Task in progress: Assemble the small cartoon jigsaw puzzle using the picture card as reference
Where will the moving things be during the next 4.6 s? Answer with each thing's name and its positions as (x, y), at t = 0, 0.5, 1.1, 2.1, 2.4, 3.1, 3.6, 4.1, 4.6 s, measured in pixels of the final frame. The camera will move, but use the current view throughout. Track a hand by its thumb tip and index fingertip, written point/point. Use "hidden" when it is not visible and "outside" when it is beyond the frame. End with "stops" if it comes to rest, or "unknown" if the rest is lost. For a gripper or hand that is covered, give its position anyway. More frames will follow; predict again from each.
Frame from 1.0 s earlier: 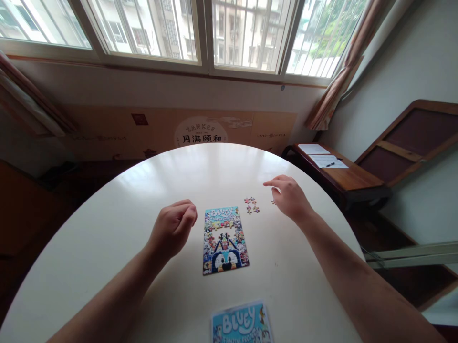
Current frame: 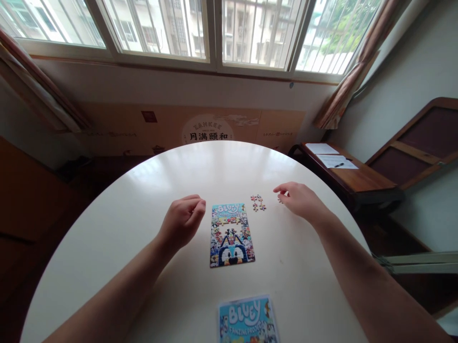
small colorful jigsaw piece: (263, 207) (263, 207) (267, 212) (250, 223) (234, 223) (229, 228) stops
left hand: (204, 202)/(196, 222) (205, 201)/(195, 221) (204, 203)/(193, 222) (218, 212)/(202, 228) (224, 223)/(217, 228) (224, 229)/(225, 214) (225, 230)/(226, 221) (228, 230)/(227, 230) (227, 227)/(228, 227)
right hand: (282, 195)/(275, 194) (270, 202)/(265, 201) (270, 213)/(267, 212) (253, 225)/(253, 221) (239, 224)/(234, 223) (235, 230)/(232, 231) stops

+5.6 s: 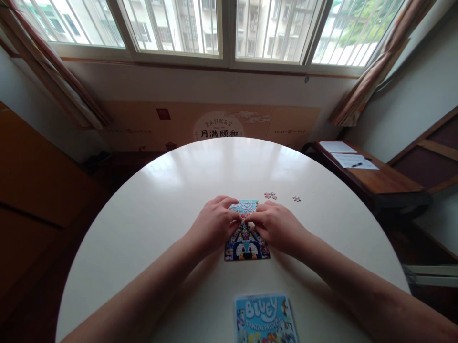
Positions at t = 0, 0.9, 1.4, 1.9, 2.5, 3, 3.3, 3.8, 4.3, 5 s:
small colorful jigsaw piece: hidden (270, 203) (270, 203) (275, 211) (272, 218) (273, 222) (259, 219) (245, 216) (245, 224) (244, 222)
left hand: (239, 221)/(242, 225) (230, 223)/(246, 225) (250, 231)/(249, 207) (255, 238)/(252, 211) (229, 208)/(222, 188) (228, 211)/(224, 191) (235, 214)/(230, 194) (236, 214)/(229, 195) (238, 216)/(233, 196) (239, 217)/(233, 198)
right hand: (253, 224)/(244, 227) (305, 177)/(294, 176) (286, 193)/(275, 194) (277, 210)/(271, 212) (280, 219)/(271, 218) (279, 222)/(266, 220) (262, 221)/(258, 221) (248, 218)/(243, 220) (248, 227)/(248, 228) (247, 225)/(246, 228)

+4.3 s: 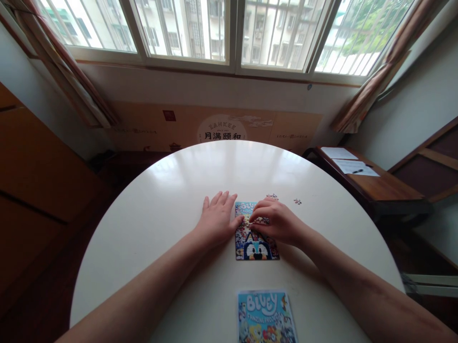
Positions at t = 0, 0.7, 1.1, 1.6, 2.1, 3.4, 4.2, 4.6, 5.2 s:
small colorful jigsaw piece: (298, 202) (298, 202) (298, 202) (298, 202) (297, 201) (263, 217) (259, 220) (254, 218) (253, 218)
left hand: (241, 216)/(236, 196) (242, 216)/(236, 198) (237, 208)/(237, 196) (228, 213)/(245, 223) (224, 211)/(239, 222) (240, 212)/(246, 212) (254, 224)/(258, 221) (251, 217)/(253, 218) (250, 218)/(253, 220)
right hand: (250, 226)/(250, 227) (250, 224)/(249, 227) (278, 193)/(273, 192) (303, 196)/(296, 194) (299, 203)/(296, 203) (263, 220)/(264, 216) (259, 223)/(260, 218) (257, 225)/(258, 221) (260, 226)/(256, 224)

